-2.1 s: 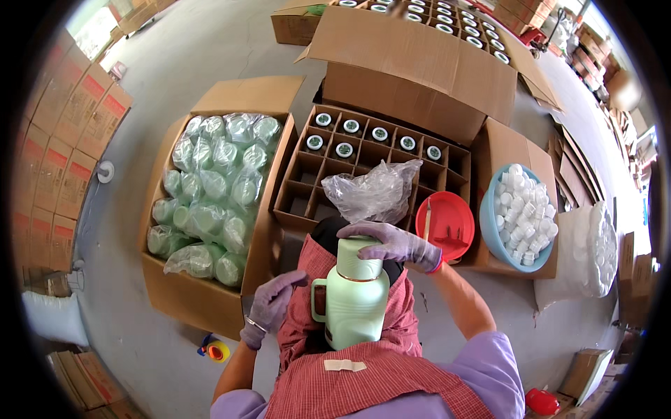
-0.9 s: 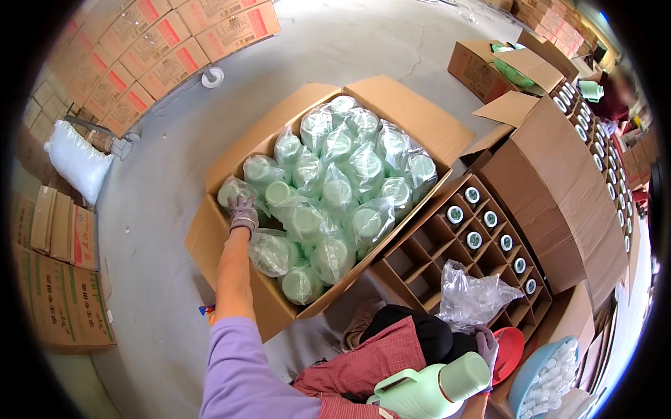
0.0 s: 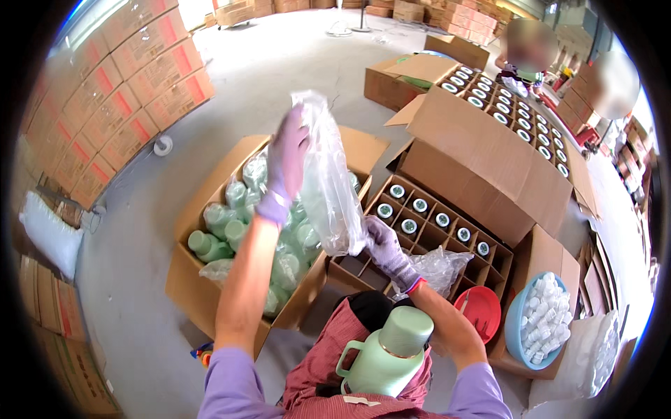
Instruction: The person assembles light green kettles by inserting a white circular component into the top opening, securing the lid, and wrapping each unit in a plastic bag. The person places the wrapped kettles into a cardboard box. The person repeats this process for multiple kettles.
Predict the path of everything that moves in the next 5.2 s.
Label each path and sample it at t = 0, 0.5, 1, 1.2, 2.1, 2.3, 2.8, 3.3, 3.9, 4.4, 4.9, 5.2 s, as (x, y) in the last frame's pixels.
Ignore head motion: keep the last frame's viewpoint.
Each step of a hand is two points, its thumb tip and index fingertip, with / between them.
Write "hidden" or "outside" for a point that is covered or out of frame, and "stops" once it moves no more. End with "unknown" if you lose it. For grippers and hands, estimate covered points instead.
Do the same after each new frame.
light green kettle: (386, 356) (386, 356) (386, 356) (386, 356) (323, 360) (279, 330) (217, 245) (222, 266) (218, 256) stops
clear plastic bag: (327, 178) (391, 262) (404, 292) (407, 296) (305, 353) (268, 332) (214, 241) (220, 265) (218, 254) stops
light green kettle: (239, 236) (239, 236) (239, 236) (239, 236) (239, 236) (239, 236) (239, 236) (239, 236) (239, 236) (242, 240) (240, 206) (332, 256)
light green cup lid: (235, 229) (235, 229) (235, 229) (235, 229) (235, 229) (235, 229) (235, 229) (235, 229) (235, 229) (240, 236) (243, 184) (346, 214)
left hand: (290, 119)/(301, 111) (333, 248)/(341, 244) (350, 343)/(361, 334) (355, 348)/(363, 324) (304, 373)/(305, 356) (263, 352)/(272, 344) (212, 270)/(207, 264) (230, 287)/(228, 286) (245, 260)/(238, 261) (246, 251)/(248, 253) (241, 228)/(230, 223) (282, 239)/(291, 223)
right hand: (355, 238)/(356, 227) (429, 272)/(428, 272) (426, 356)/(434, 344) (425, 361)/(428, 352) (386, 398)/(381, 392) (344, 353)/(335, 339) (279, 270)/(264, 249) (285, 286)/(273, 269) (284, 282)/(277, 266) (285, 283)/(275, 268) (332, 266)/(331, 238) (324, 269)/(347, 196)

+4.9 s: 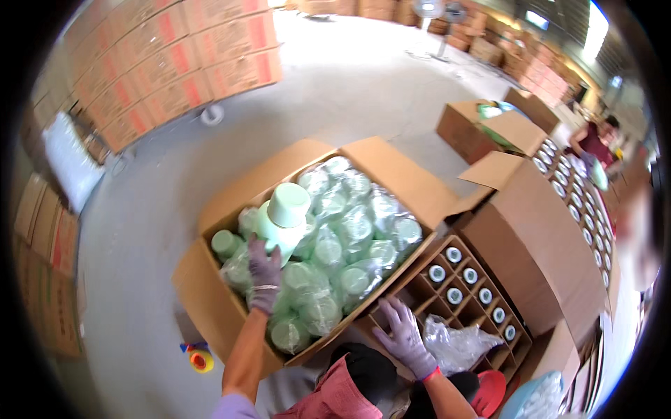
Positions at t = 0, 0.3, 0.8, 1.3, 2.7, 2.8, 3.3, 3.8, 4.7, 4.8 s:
light green kettle: (280, 227) (405, 356) outside outside (464, 352) (463, 354) (462, 322) (460, 319) (469, 342) (467, 335)
light green cup lid: (289, 203) (452, 341) (428, 417) (496, 386) (491, 394) stops
knife with pale handle: (471, 385) (471, 385) (471, 385) (471, 385) (491, 407) (494, 410) (493, 383) (463, 396) outside outside
left hand: (275, 252)/(264, 243) (345, 316)/(359, 297) (420, 387)/(432, 374) outside/(411, 394) (461, 385)/(490, 359) (460, 390)/(494, 369) (456, 387)/(497, 374) (454, 389)/(476, 380) (471, 397)/(473, 363) (462, 394)/(467, 359)
right hand: (374, 332)/(383, 303) (412, 391)/(472, 324) outside/(443, 401) (498, 384)/(505, 384) (493, 403)/(510, 387) (486, 415)/(498, 401) (489, 402)/(494, 395) (462, 407)/(453, 407) (479, 415)/outside (478, 412)/(452, 417)

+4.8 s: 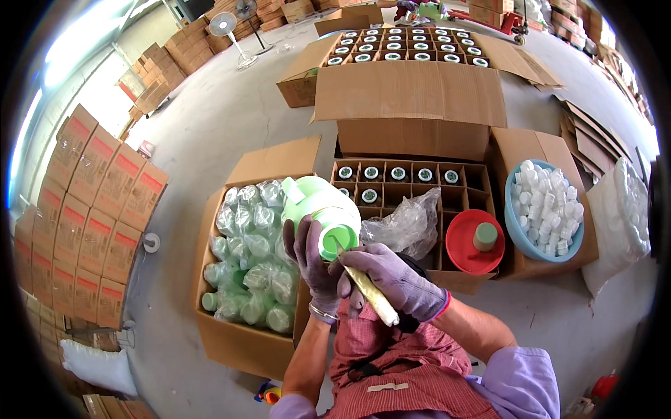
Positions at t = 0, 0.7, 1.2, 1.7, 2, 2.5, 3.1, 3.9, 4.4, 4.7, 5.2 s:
light green kettle: (322, 213) (330, 220) (382, 249) (385, 316) (391, 315) (386, 327) (381, 301) stops
knife with pale handle: (367, 287) (452, 273) (465, 246) stops
round green kettle base with black center: hidden hidden (413, 209) (385, 293) (392, 288) (381, 296) (338, 244) (423, 218) stops
silver glass vacuum liner: (369, 196) (369, 196) (369, 196) (369, 196) (369, 196) (369, 196) (369, 196) (369, 196) (369, 201) (367, 197) (352, 181)
left hand: (353, 254)/(317, 227) (358, 247)/(322, 216) (341, 295)/(337, 277) (341, 287)/(351, 279) (340, 290)/(353, 279) (369, 308)/(377, 273) (359, 263)/(344, 242) (363, 257)/(367, 244) (288, 176)/(319, 152) (303, 196)/(330, 176) (329, 202)/(354, 192)
right hand: (349, 256)/(335, 273) (429, 240)/(429, 252) (429, 224)/(425, 210) (410, 294)/(408, 280) (411, 301)/(405, 275) (389, 304)/(381, 273) (355, 251)/(350, 218) (391, 214)/(395, 207) (369, 209)/(361, 206) (364, 205)/(360, 200) (372, 191)/(361, 160)

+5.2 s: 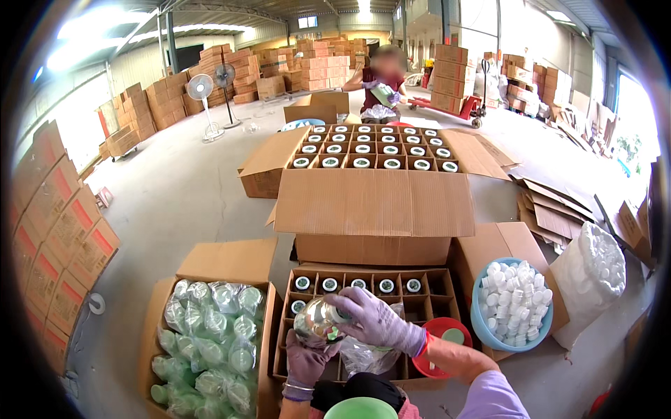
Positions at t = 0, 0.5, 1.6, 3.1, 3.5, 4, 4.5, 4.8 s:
light green kettle: (361, 410) (361, 410) outside outside outside (318, 416) outside outside
silver glass vacuum liner: (320, 321) (328, 378) (297, 396) outside outside (382, 410) (358, 418) (359, 416)
left hand: (290, 327)/(316, 315) (275, 368)/(301, 346) (249, 373)/(273, 364) outside/(328, 415) outside/(324, 416) outside/(298, 415) outside/(342, 415) outside/(349, 411)
right hand: (339, 326)/(329, 296) (343, 374)/(357, 330) outside/(384, 403) outside/(328, 417) outside/(337, 405) outside/(372, 389) (385, 362)/(385, 359) (383, 338)/(374, 328)

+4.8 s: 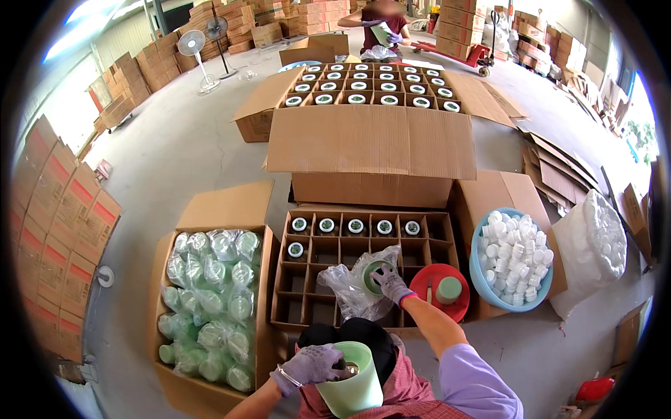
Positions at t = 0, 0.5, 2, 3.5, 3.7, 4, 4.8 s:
light green kettle: (349, 380) (349, 386) (346, 400) (361, 372) (362, 361) (345, 371) (326, 367)
round green kettle base with black center: (379, 277) (331, 286) (342, 371) (394, 349) (393, 347) (385, 347) (362, 347)
left hand: (351, 373)/(341, 361) (331, 303)/(331, 278) (335, 383)/(341, 361) (315, 349)/(320, 340) (328, 353)/(331, 345) (304, 339)/(312, 329) (288, 341)/(293, 331)
right hand: (379, 283)/(369, 272) (341, 296)/(345, 264) (327, 356)/(324, 349) (386, 327)/(380, 304) (387, 307)/(363, 309) (377, 356)/(364, 318) (371, 374)/(356, 327)

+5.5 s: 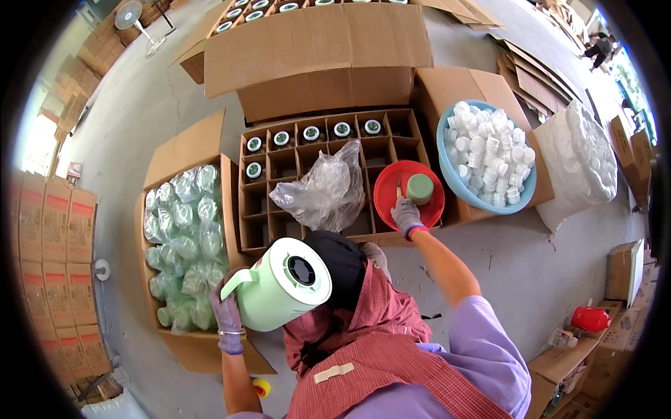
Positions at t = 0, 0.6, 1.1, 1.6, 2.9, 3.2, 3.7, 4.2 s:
light green kettle: (279, 286) (275, 280) (271, 279) (276, 288) (318, 290) (282, 270) (305, 306) (273, 249)
round green kettle base with black center: (301, 270) (289, 263) (284, 263) (297, 271) (328, 286) (305, 284) (275, 279) hidden
small red-handled pronged tool: hidden hidden (379, 217) (314, 281) (343, 294) (392, 208) (408, 209) (411, 211)
left hand: (229, 281)/(236, 274) (227, 275)/(225, 272) (242, 249)/(243, 247) (248, 265)/(257, 267) (287, 275)/(289, 258) (282, 280)/(285, 262) (268, 326)/(267, 311) (279, 282)/(270, 266)
right hand: (391, 208)/(399, 202) (418, 213)/(420, 202) (365, 226)/(362, 214) (325, 278)/(315, 274) (341, 297)/(339, 282) (386, 213)/(396, 204) (409, 215)/(409, 209) (450, 173)/(459, 166)

